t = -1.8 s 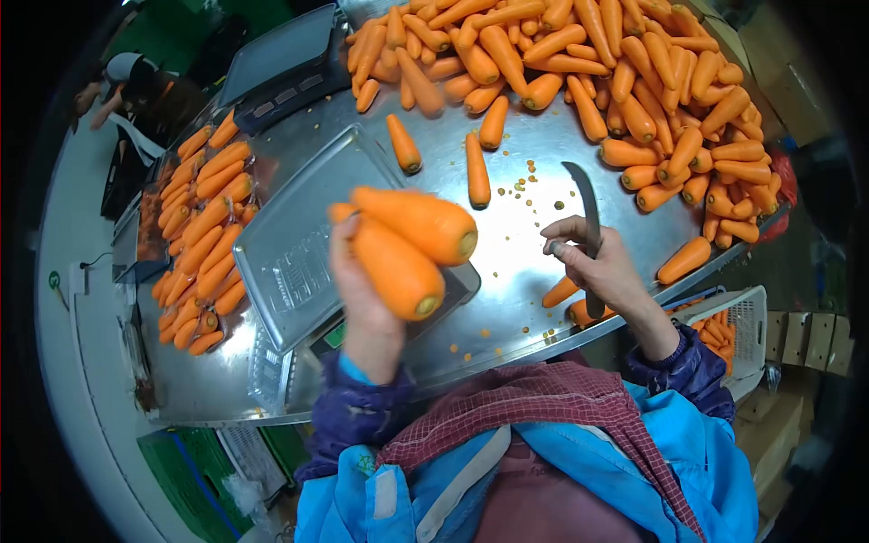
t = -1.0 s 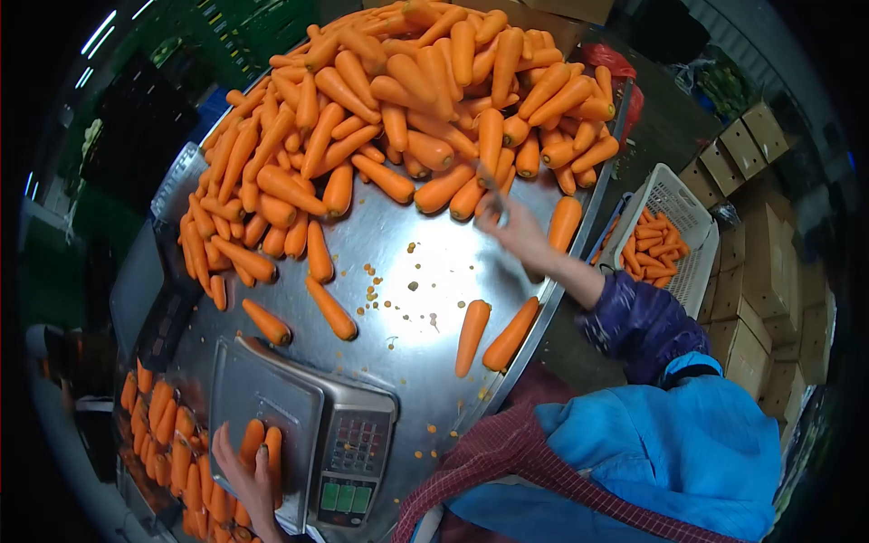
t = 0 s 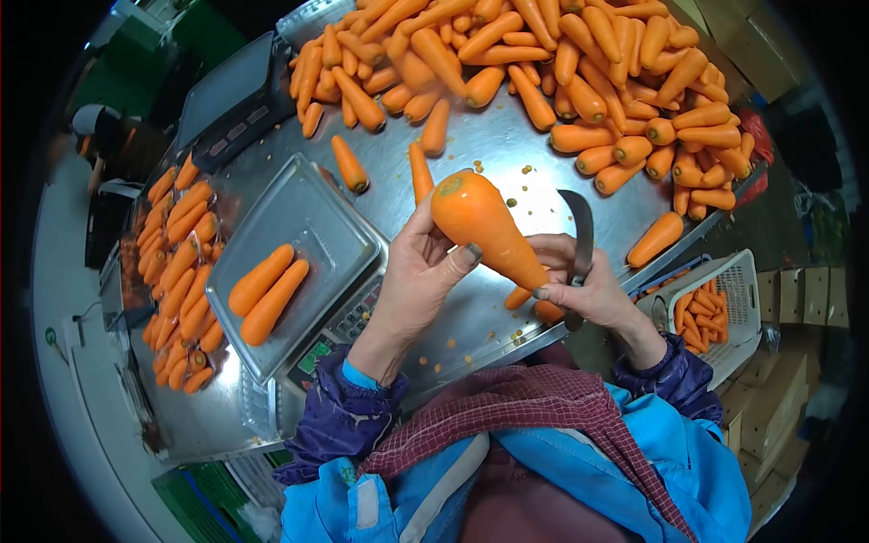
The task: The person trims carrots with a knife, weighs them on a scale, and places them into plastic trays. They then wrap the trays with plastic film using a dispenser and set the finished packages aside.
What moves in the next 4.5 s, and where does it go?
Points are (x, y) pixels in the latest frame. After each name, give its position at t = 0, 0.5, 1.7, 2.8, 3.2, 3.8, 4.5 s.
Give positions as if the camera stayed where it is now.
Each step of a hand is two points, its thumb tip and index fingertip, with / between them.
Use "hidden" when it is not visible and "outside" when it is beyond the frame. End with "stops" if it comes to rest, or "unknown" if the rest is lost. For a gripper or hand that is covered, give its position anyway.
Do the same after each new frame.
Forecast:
curved knife: (582, 251) (582, 255) (756, 229) (698, 167) (609, 193) (588, 212) (576, 214)
thick carrot: (486, 228) (444, 250) hidden hidden hidden hidden hidden
long carrot: hidden hidden hidden (657, 170) (552, 224) (488, 266) (489, 270)
left hand: (481, 245)/(468, 188) (449, 271)/(413, 194) (554, 244)/(548, 219) (604, 203)/(596, 187) (559, 263)/(543, 211) (492, 296)/(480, 239) (497, 292)/(488, 242)
right hand: (538, 296)/(524, 244) (525, 285)/(522, 243) (749, 210)/(752, 202) (678, 171)/(659, 159) (613, 205)/(605, 179) (581, 213)/(569, 190) (594, 212)/(577, 185)

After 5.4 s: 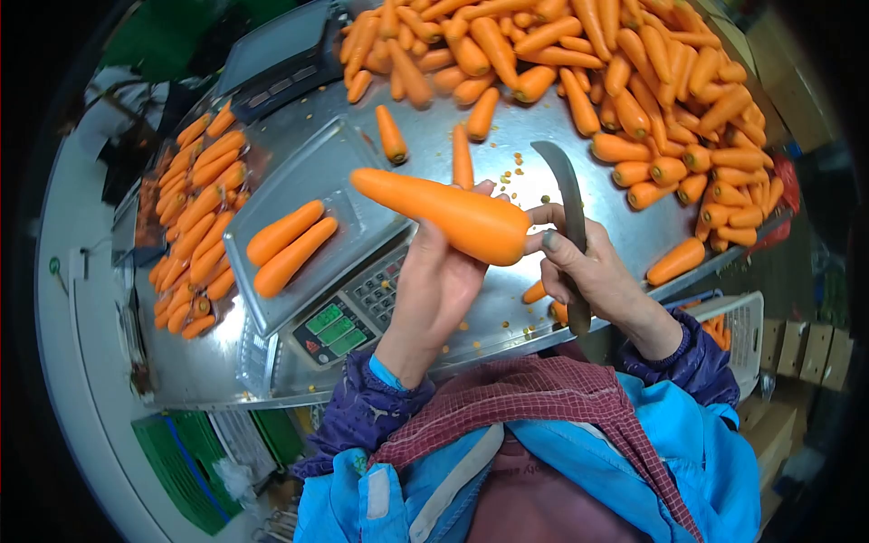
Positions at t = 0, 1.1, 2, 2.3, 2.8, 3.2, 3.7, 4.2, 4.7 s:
curved knife: (574, 231) (437, 246) (396, 228) (392, 224) (353, 225) (319, 216) (384, 199) (372, 199) (282, 192)
carrot: (295, 257) (295, 257) (291, 259) (297, 258) (290, 273) (285, 273) (285, 273) (293, 266) (236, 273)
carrot: (284, 232) (284, 232) (284, 232) (284, 232) (284, 232) (284, 232) (284, 232) (271, 237) (207, 253)
long carrot: (448, 216) (377, 253) (370, 238) (366, 234) (321, 239) (310, 237) (312, 234) (314, 227) (249, 233)
clear plastic tray: (299, 242) (299, 242) (299, 242) (299, 242) (299, 242) (299, 242) (299, 242) (298, 247) (242, 256)
left hand: (425, 214)/(467, 183) (303, 292)/(305, 236) (272, 285)/(249, 267) (280, 291)/(256, 267) (266, 296)/(250, 271) (250, 291)/(237, 270) (249, 299)/(240, 281) (260, 294)/(259, 286) (214, 299)/(213, 296)
right hand: (538, 238)/(517, 228) (404, 255)/(411, 220) (366, 246)/(381, 205) (364, 242)/(378, 204) (341, 242)/(335, 203) (332, 236)/(316, 212) (362, 219)/(364, 192) (354, 224)/(360, 206) (271, 220)/(279, 203)

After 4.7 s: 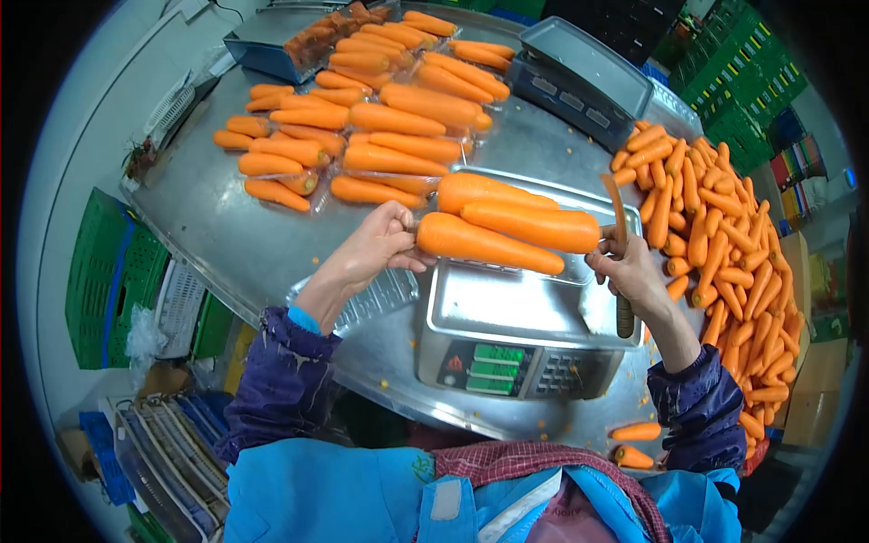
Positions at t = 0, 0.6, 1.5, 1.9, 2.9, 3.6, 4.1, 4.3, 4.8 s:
curved knife: (622, 251) (394, 138) (401, 187) (564, 316) (717, 307) (729, 371) (741, 391) (728, 382) hidden
carrot: (486, 243) (289, 148) (278, 125) (278, 125) hidden hidden hidden hidden hidden
carrot: (489, 193) (295, 106) (283, 96) hidden hidden hidden hidden hidden hidden
long carrot: (534, 225) (323, 126) (302, 113) (302, 113) hidden hidden hidden hidden hidden
clear plastic tray: (505, 233) (310, 138) (293, 121) (293, 121) hidden hidden hidden hidden hidden
clear plastic tray: (367, 296) (367, 296) (351, 287) (354, 292) (466, 287) (547, 262) stops
carrot: hidden hidden hidden hidden (722, 267) (724, 323) (716, 374) (708, 382) (683, 380)
left hand: (419, 232)/(413, 224) (253, 146)/(262, 142) (333, 314)/(334, 292) (344, 335)/(344, 332) (481, 296)/(484, 290) (703, 357)/(727, 351) (712, 396)/(721, 364) (706, 402)/(714, 371) (695, 374)/(689, 363)
right hand: (590, 257)/(591, 243) (364, 143)/(376, 138) (372, 204)/(372, 194) (536, 327)/(529, 312) (701, 310)/(713, 302) (728, 360)/(713, 354) (733, 387)/(728, 380) (728, 386)/(734, 376) (700, 351)/(700, 342)

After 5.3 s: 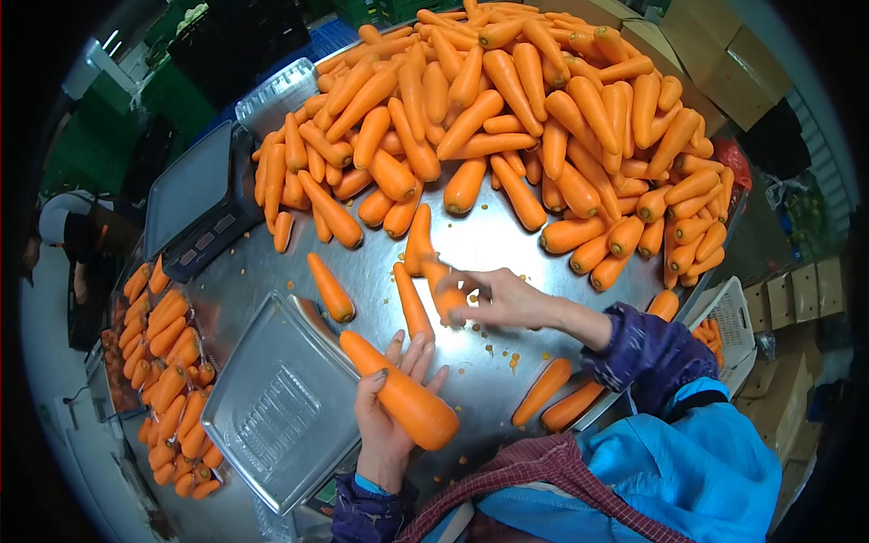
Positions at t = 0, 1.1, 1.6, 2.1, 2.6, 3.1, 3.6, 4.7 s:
curved knife: hidden (509, 239) (501, 402) (565, 302) (534, 384) (490, 466) (688, 385) hidden
carrot: (403, 394) (433, 414) (491, 474) (495, 488) (351, 484) (346, 500) (492, 438) (488, 395)
carrot: (445, 289) (427, 382) (476, 453) (481, 467) (382, 460) (365, 479) (548, 428) (530, 368)
carrot: hidden (456, 300) (471, 397) (475, 410) (429, 425) (408, 466) (625, 384) hidden
left hand: (383, 372)/(404, 333) (457, 441)/(445, 360) (496, 488)/(487, 438) (502, 498)/(494, 451) (297, 457)/(351, 418) (287, 478)/(337, 443) (459, 408)/(496, 380) (458, 366)/(498, 327)
right hand: (456, 315)/(442, 285) (471, 316)/(448, 261) (529, 378)/(505, 359) (573, 319)/(556, 298) (501, 413)/(481, 404) (446, 486)/(429, 439) (653, 406)/(663, 365) (615, 127)/(616, 113)

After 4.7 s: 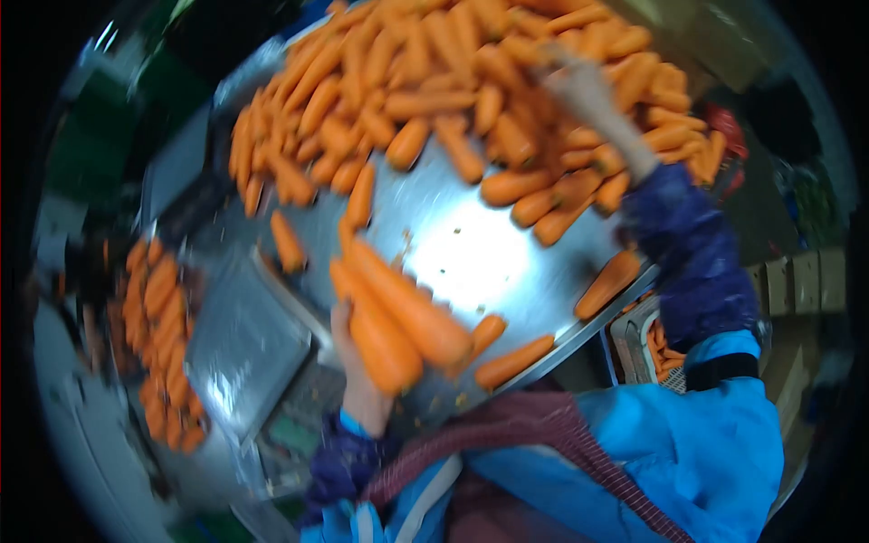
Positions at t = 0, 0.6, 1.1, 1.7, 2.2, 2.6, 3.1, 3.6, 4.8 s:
curved knife: hidden (552, 223) (328, 384) (321, 380) (344, 392) (352, 404) (364, 401) (326, 409) (358, 413)
clear plastic tray: (242, 350) (242, 350) (242, 350) (242, 350) (242, 350) (242, 350) (243, 359) (201, 403) (208, 458)
carrot: (376, 333) (299, 375) (235, 424) (228, 381) (220, 391) (220, 391) (229, 381) (192, 415) (208, 466)
carrot: (411, 308) (316, 349) (264, 374) (211, 366) (203, 383) (203, 383) (220, 354) (179, 392) (203, 452)
left hand: (342, 301)/(393, 269) (252, 352)/(293, 302) (260, 422)/(198, 377) (238, 391)/(209, 347) (153, 412)/(167, 414) (183, 402)/(177, 392) (251, 396)/(213, 336) (212, 425)/(171, 384) (259, 462)/(255, 462)
right hand: (539, 70)/(544, 56) (514, 207)/(519, 196) (286, 370)/(301, 359) (291, 375)/(306, 368) (323, 395)/(331, 384) (330, 406)/(337, 393) (348, 405)/(349, 394) (311, 413)/(320, 402) (338, 417)/(338, 412)

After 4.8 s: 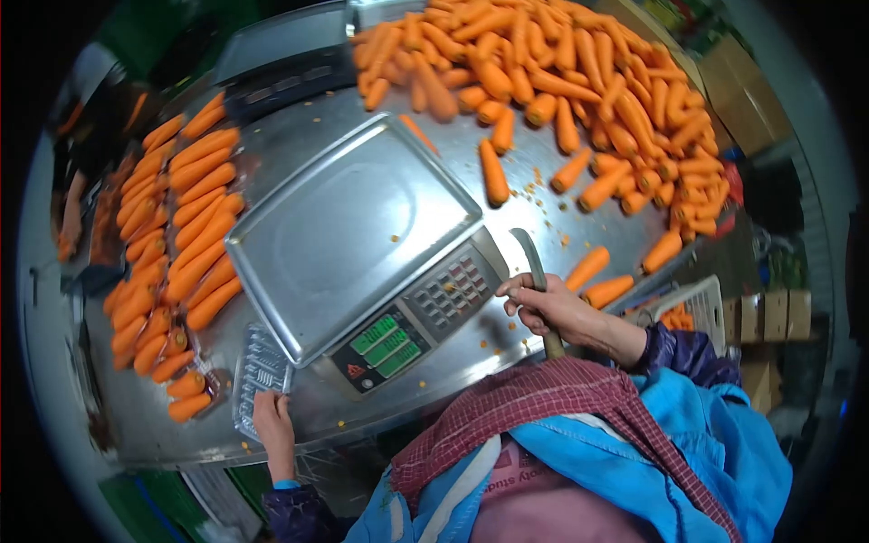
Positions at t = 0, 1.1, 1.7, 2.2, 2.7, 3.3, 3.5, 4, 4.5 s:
curved knife: (540, 289) (560, 297) (542, 298) (534, 299) (535, 299) stops
right hand: (512, 296)/(501, 297) (546, 309)/(535, 309) (536, 311)/(526, 313) (526, 315)/(518, 315) (527, 313)/(520, 313) stops

